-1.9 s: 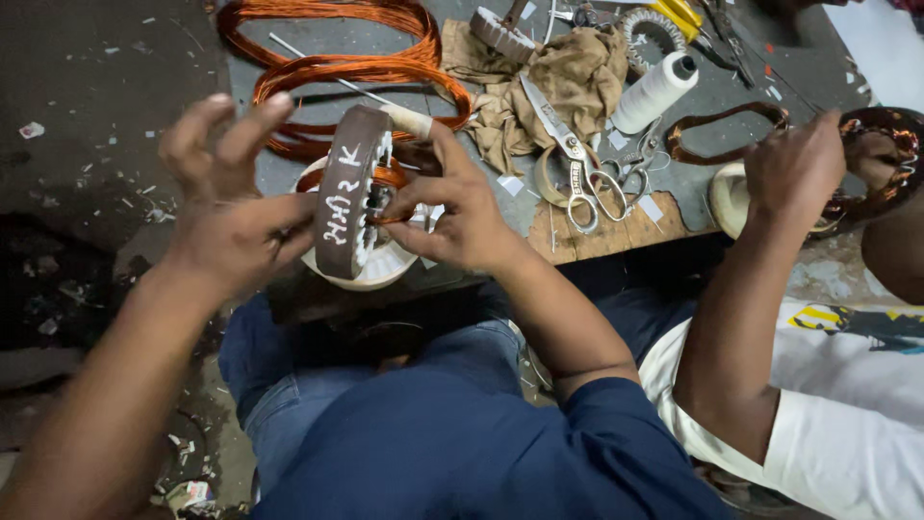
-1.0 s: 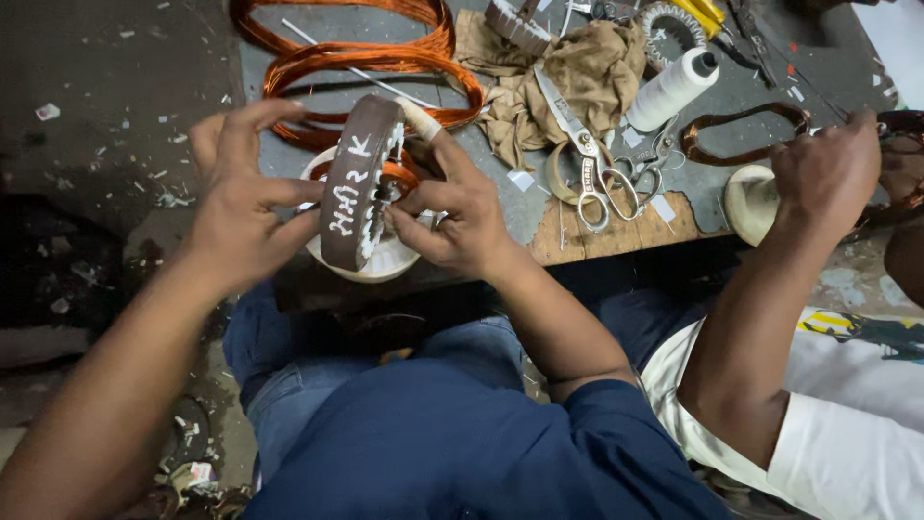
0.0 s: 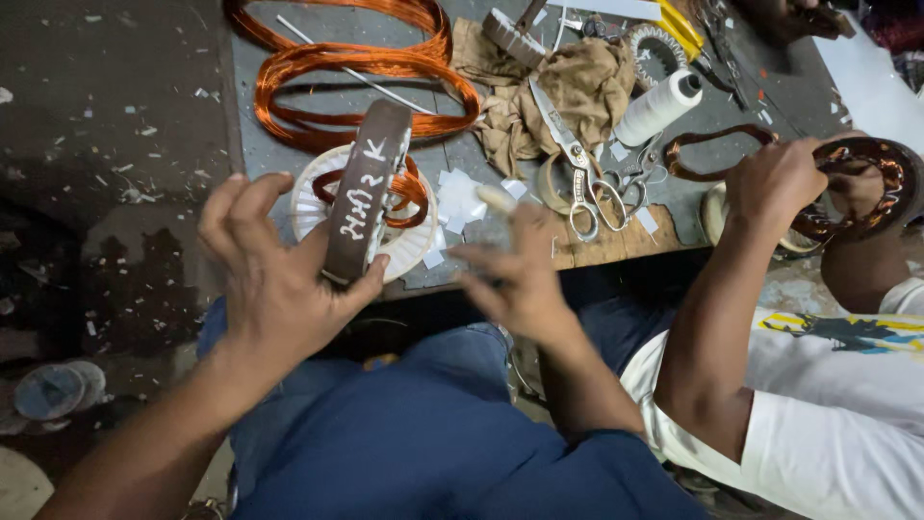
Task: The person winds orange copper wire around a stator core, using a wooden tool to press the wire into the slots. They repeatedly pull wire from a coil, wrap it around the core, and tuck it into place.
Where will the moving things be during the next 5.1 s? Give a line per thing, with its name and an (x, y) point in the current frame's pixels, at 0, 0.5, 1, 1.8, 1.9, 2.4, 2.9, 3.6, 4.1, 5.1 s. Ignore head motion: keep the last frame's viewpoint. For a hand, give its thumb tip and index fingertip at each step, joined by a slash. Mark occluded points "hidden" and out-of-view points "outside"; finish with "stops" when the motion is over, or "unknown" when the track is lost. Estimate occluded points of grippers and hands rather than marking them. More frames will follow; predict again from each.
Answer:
left hand: (385, 267)/(333, 225) (389, 276)/(319, 222) (387, 278)/(323, 231) (379, 269)/(332, 220) (380, 269)/(332, 218) (383, 265)/(332, 213) (380, 263)/(343, 219) (389, 272)/(329, 221) (330, 192)/(331, 140) (353, 196)/(330, 171)
right hand: (461, 276)/(454, 247) (539, 409)/(536, 405) outside (410, 239)/(411, 215) (418, 241)/(417, 219) (406, 240)/(402, 213) (402, 230)/(402, 210) (401, 242)/(392, 219) (380, 194)/(399, 172) (404, 202)/(404, 169)

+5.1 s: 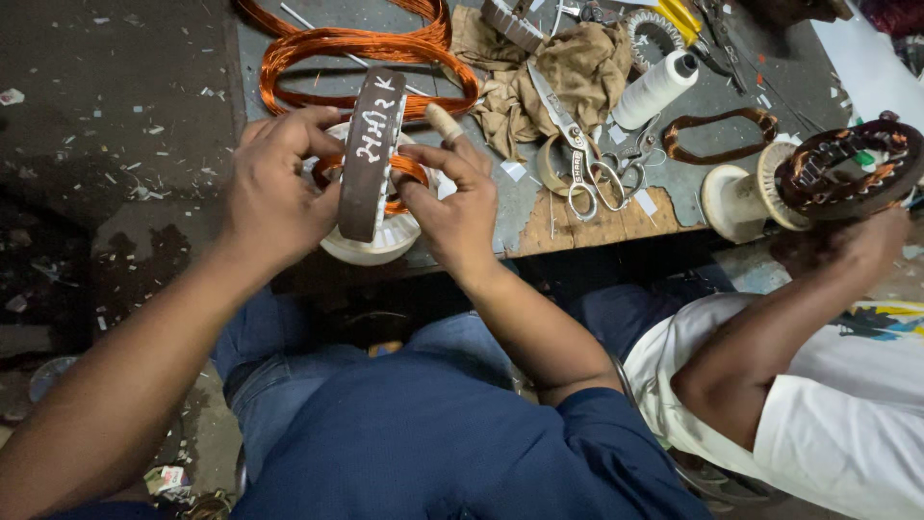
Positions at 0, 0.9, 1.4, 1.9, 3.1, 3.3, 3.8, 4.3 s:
brown stator core with copper winding: (371, 155) (371, 155) (346, 170) (358, 162) (367, 164) stops
left hand: (355, 176)/(332, 151) (334, 174)/(330, 145) (322, 181)/(315, 163) (336, 173)/(331, 148) (354, 162)/(356, 139) (339, 165)/(342, 154) (362, 144)/(393, 66) (380, 144)/(397, 86)
right hand: (405, 183)/(405, 150) (409, 175)/(402, 147) (557, 512)/(535, 497) (404, 181)/(407, 158) (403, 174)/(416, 158) (409, 170)/(419, 159) (418, 163)/(432, 157) (627, 240)/(636, 236)

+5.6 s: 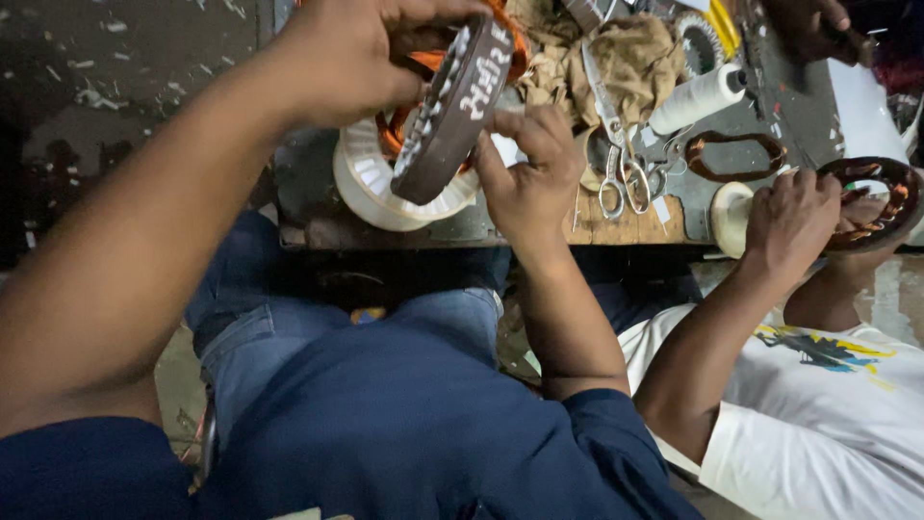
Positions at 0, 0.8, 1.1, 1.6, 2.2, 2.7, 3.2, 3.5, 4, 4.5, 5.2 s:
brown stator core with copper winding: (450, 110) (444, 133) (447, 133) (452, 110) (467, 97) (456, 112) (460, 99) (457, 119) (451, 122) (449, 133) (448, 120)
left hand: (430, 100)/(483, 16) (410, 108)/(414, 104) (417, 104)/(412, 98) (372, 231)/(383, 144) (429, 213)/(425, 151) (434, 223)/(401, 146) (443, 201)/(399, 175) (377, 196)/(402, 178) (397, 203)/(413, 146) (399, 207)/(413, 145) (425, 219)/(409, 133)
right hand: (481, 138)/(489, 121) (469, 135)/(473, 123) (470, 131)/(477, 131) (410, 221)/(451, 169) (453, 212)/(464, 173) (455, 229)/(471, 180) (457, 184)/(472, 170) (522, 175)/(489, 176) (517, 208)/(478, 163) (522, 164)/(469, 164) (454, 211)/(492, 157)

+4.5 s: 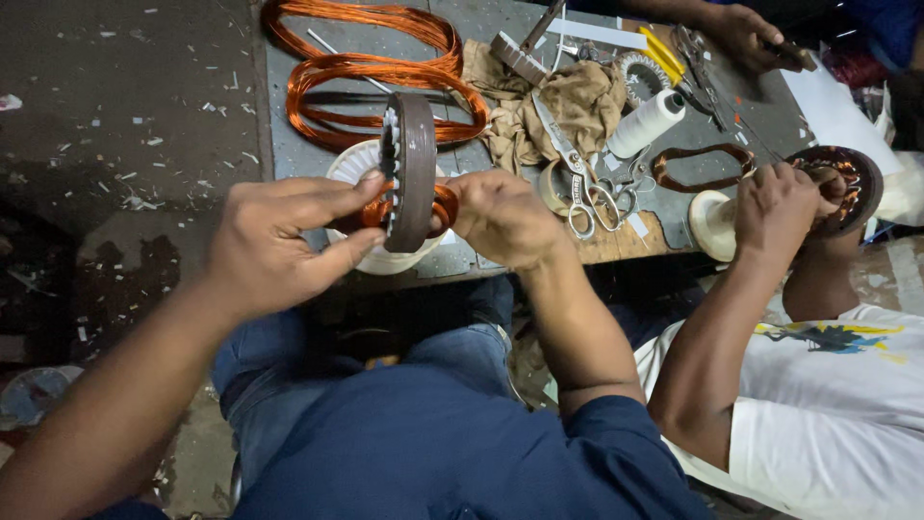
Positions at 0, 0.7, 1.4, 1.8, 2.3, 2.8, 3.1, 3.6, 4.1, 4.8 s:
brown stator core with copper winding: (409, 172) (406, 162) (428, 151) (428, 151) (428, 151) (409, 166) (406, 158) (411, 162) stops
left hand: (373, 233)/(376, 182) (399, 241)/(371, 174) (408, 333)/(486, 143) (457, 358)/(503, 164) (417, 254)/(392, 204) (391, 211)/(371, 213) (385, 224)/(368, 195) (394, 211)/(367, 203) (374, 172)/(360, 209) (380, 216)/(366, 194)
right hand: (471, 186)/(430, 194) (424, 234)/(447, 185) (484, 311)/(483, 154) (461, 316)/(503, 165) (460, 253)/(521, 179) (437, 227)/(491, 166) (435, 224)/(494, 153) (441, 211)/(482, 140) (456, 183)/(474, 136) (431, 234)/(473, 164)

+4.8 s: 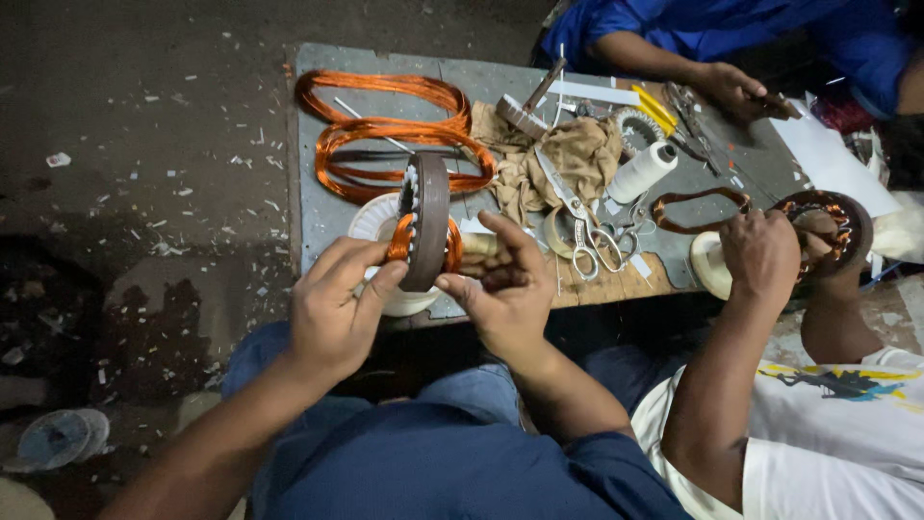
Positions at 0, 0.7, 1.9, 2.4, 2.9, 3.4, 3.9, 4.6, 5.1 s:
brown stator core with copper winding: (424, 221) (432, 202) (430, 213) (427, 223) (434, 207) (428, 203) (427, 219) (427, 220) (439, 215)
left hand: (401, 266)/(388, 246) (393, 302)/(416, 234) (356, 295)/(405, 223) (334, 268)/(402, 227) (307, 251)/(415, 220) (358, 296)/(408, 223) (365, 301)/(410, 229) (381, 299)/(409, 238) (285, 247)/(413, 225)
right hand: (447, 281)/(484, 217) (419, 267)/(421, 260) (409, 241)/(428, 226) (430, 217)/(448, 210) (414, 247)/(427, 236) (406, 254)/(428, 245) (434, 214)/(456, 205) (435, 223)/(455, 213) (425, 243)/(442, 235)

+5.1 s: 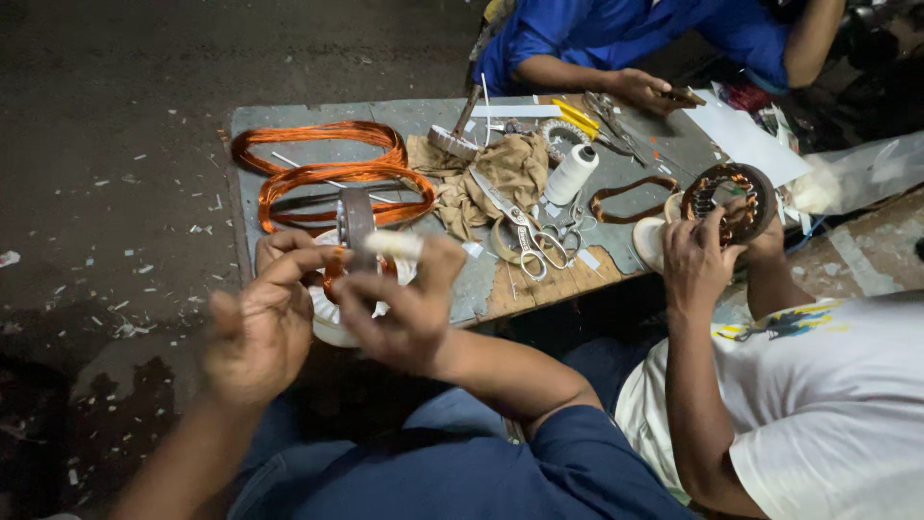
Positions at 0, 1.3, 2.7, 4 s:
left hand: (202, 297)/(334, 257) (288, 327)/(333, 253) (338, 275)/(334, 260) (326, 275)/(328, 270)
right hand: (349, 271)/(360, 260) (347, 259)/(361, 246) (352, 257)/(362, 244) (341, 285)/(336, 262)

